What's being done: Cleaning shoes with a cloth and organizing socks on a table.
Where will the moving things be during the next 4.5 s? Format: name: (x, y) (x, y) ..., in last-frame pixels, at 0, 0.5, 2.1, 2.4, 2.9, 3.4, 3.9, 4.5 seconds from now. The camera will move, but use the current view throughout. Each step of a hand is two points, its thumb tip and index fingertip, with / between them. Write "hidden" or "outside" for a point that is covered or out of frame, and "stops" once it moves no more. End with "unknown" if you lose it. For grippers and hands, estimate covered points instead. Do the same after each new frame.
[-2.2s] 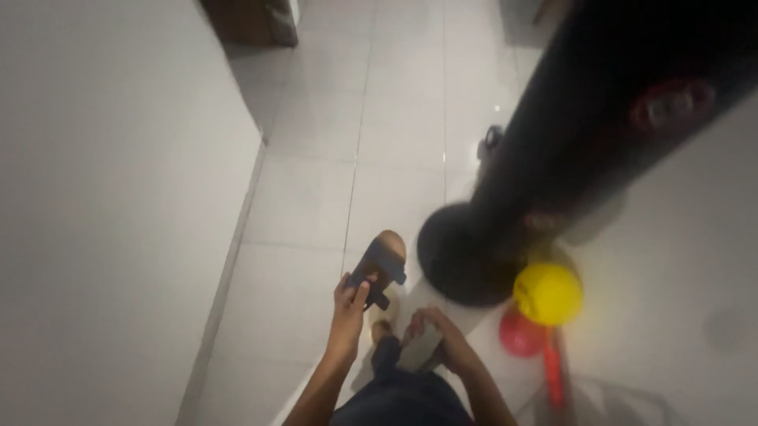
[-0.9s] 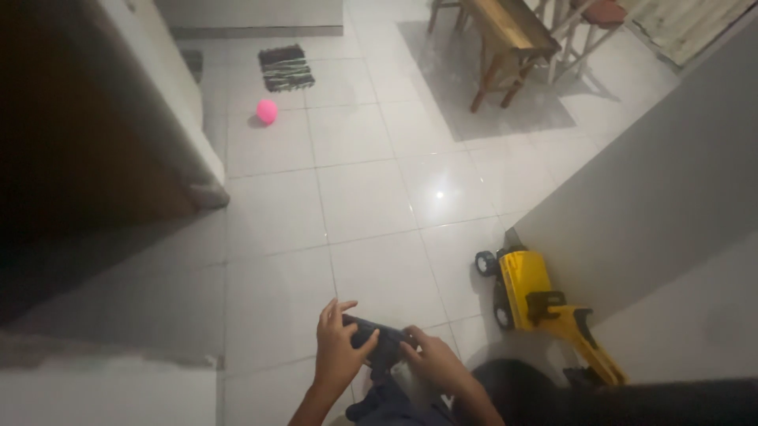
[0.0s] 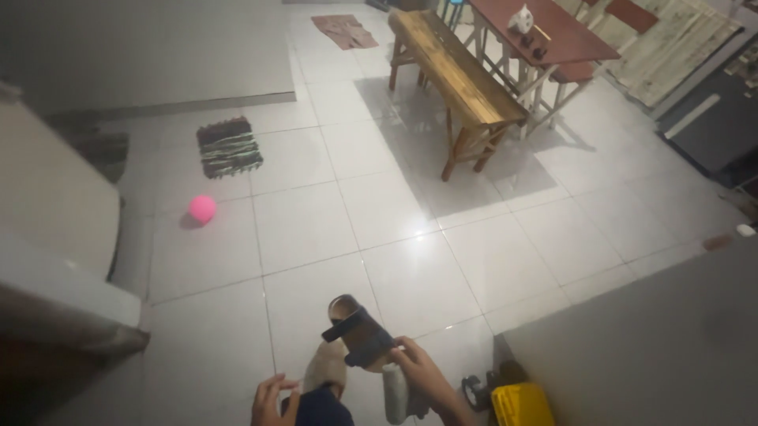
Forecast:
navy strap sandal with tan sole: (360, 333) (436, 189) (461, 6) (466, 10) outside stops
light grey cloth: (399, 393) (428, 243) (448, 36) (453, 37) (466, 16) (469, 11) (463, 13) (458, 14)
left hand: (296, 388)/(291, 383) (320, 202)/(318, 202) (322, 81)/(321, 87) (349, 36)/(349, 44) (377, 52)/(378, 58) (390, 29)/(391, 35) outside outside
right hand: (392, 351)/(387, 347) (444, 222)/(446, 216) (463, 22)/(459, 27) (467, 26)/(464, 30) (477, 8)/(473, 9) (481, 4)/(478, 4) (475, 8)/(474, 10) (471, 8)/(475, 13)

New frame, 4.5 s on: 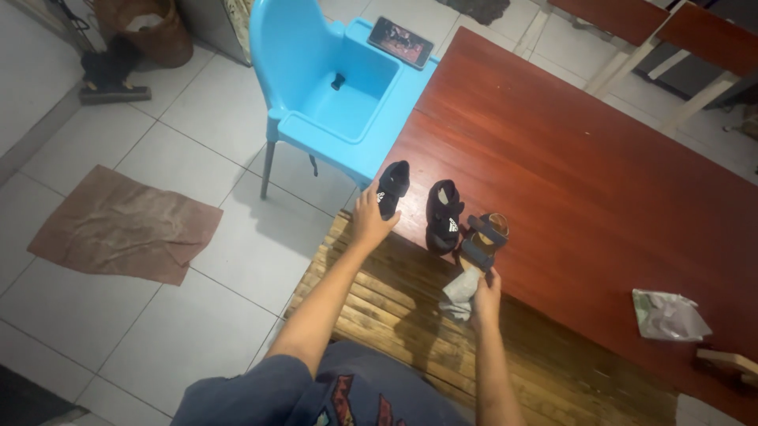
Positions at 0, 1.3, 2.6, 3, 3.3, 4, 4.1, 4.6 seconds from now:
light grey cloth: (459, 295) (481, 281) (453, 232) (479, 174) (463, 173) hidden hidden hidden
black Adidas shoe: (391, 189) (413, 205) stops
left hand: (398, 211)/(374, 181) (420, 225)/(402, 195) (375, 197)/(372, 189) (334, 239)/(322, 233) (345, 255)/(315, 237) (327, 232)/(322, 235) stops
right hand: (481, 274)/(486, 265) (511, 258)/(499, 256) (459, 229)/(466, 223) (490, 156)/(488, 156) (461, 169)/(465, 156) (421, 65)/(415, 67) stops

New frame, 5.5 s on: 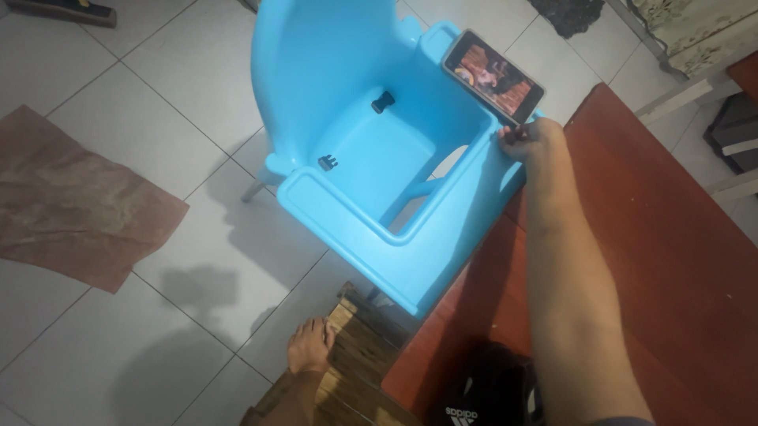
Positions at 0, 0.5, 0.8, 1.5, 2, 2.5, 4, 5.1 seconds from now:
light grey cloth: hidden hidden hidden (573, 361) (573, 361) hidden (591, 379) (620, 377)
smartphone: (494, 78) (487, 81) (517, 67) (550, 84) (534, 92) (520, 84) (505, 93) (505, 93)
left hand: (327, 323)/(320, 323) (329, 324)/(322, 322) (329, 326)/(321, 324) (331, 330)/(323, 332) (333, 333)/(325, 331) (336, 337)/(327, 330) (335, 334)/(326, 336) outside
right hand: (528, 124)/(519, 122) (528, 112)/(515, 108) (578, 76)/(572, 72) (570, 28)/(551, 22) (533, 32)/(519, 33) (513, 30)/(506, 28) (608, 401)/(625, 367) (618, 396)/(624, 380)

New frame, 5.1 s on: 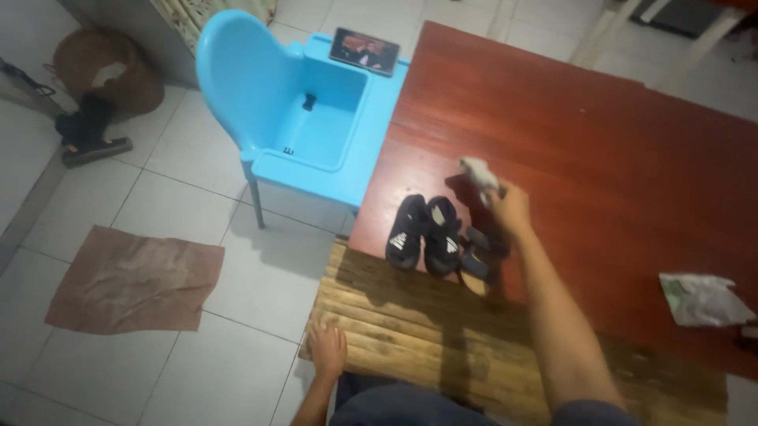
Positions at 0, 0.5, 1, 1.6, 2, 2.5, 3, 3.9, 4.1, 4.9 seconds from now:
light grey cloth: (481, 179) (585, 269) (604, 302) stops
black Adidas shoe: (406, 232) (404, 224) (392, 233) (565, 335) (597, 339) (600, 325) (534, 291) (552, 288) stops
grey, red and navy sock: hidden hidden hidden hidden hidden (659, 341) (712, 324) (687, 344) (693, 364) (663, 375)
left hand: (341, 329)/(333, 317) (416, 248)/(386, 228) (413, 257)/(373, 235) (574, 374)/(543, 327) (592, 384)/(598, 341) (598, 369)/(600, 322) (550, 317)/(514, 281) (614, 332)/(589, 302) (709, 398)/(696, 358) (648, 364)/(635, 338)
right hand: (489, 192)/(494, 183) (583, 283)/(596, 265) (585, 310)/(604, 280) (627, 369)/(621, 358) (620, 366)/(624, 352) (666, 356)/(664, 335) (727, 332)/(721, 326) (703, 343)/(705, 340) (695, 355)/(699, 352) (704, 370)/(706, 369)

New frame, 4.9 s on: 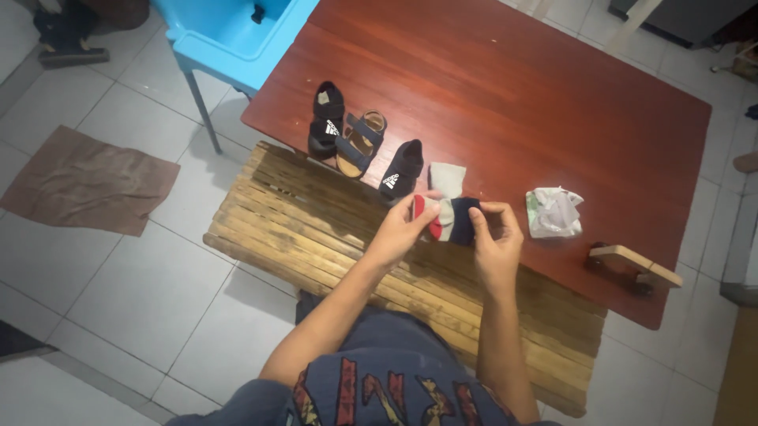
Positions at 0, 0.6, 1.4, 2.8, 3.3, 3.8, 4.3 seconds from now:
grey, red and navy sock: (447, 219) (449, 218) (450, 212) (325, 20) (334, 17) (339, 20) (329, 36)
left hand: (436, 207)/(438, 193) (434, 223)/(427, 214) (424, 229)/(420, 230) unknown
right hand: (474, 210)/(477, 210) (478, 203)/(481, 203) (497, 173)/(502, 170) (343, 11)/(344, 3) (304, 34)/(332, 14) (316, 25)/(347, 19) (430, 80)/(425, 82)

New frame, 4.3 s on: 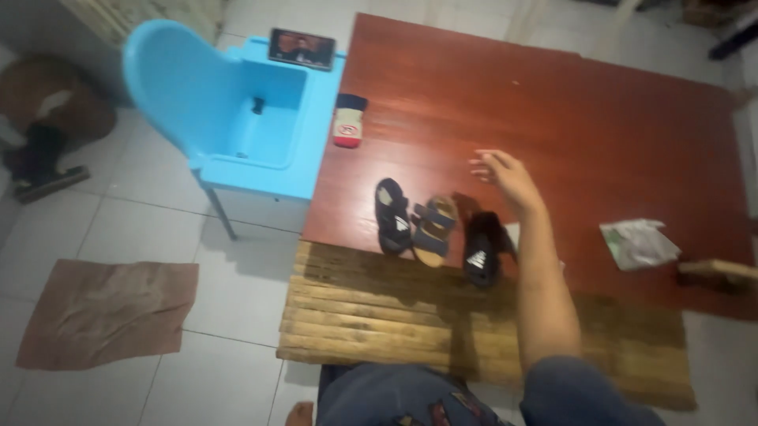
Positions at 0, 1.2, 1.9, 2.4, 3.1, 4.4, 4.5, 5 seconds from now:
light grey cloth: (514, 235) (553, 297) (603, 352) (646, 347) (650, 377) (583, 378) (596, 367) (568, 364)
black Adidas shoe: (482, 248) (482, 248) (522, 306) (571, 300) (551, 293) (497, 268) (487, 271) (565, 293)
left hand: (314, 403)/(318, 402) (469, 306)/(454, 292) (514, 328)/(519, 299) (564, 343)/(535, 283) (526, 301)/(515, 275) (492, 297)/(456, 264) (488, 297)/(452, 271) (583, 314)/(529, 280)
right hand: (483, 159)/(471, 158) (547, 293)/(548, 279) (593, 333)/(586, 323) (627, 327)/(627, 306) (634, 355)/(629, 332) (573, 354)/(569, 330) (580, 341)/(571, 329) (558, 329)/(545, 302)

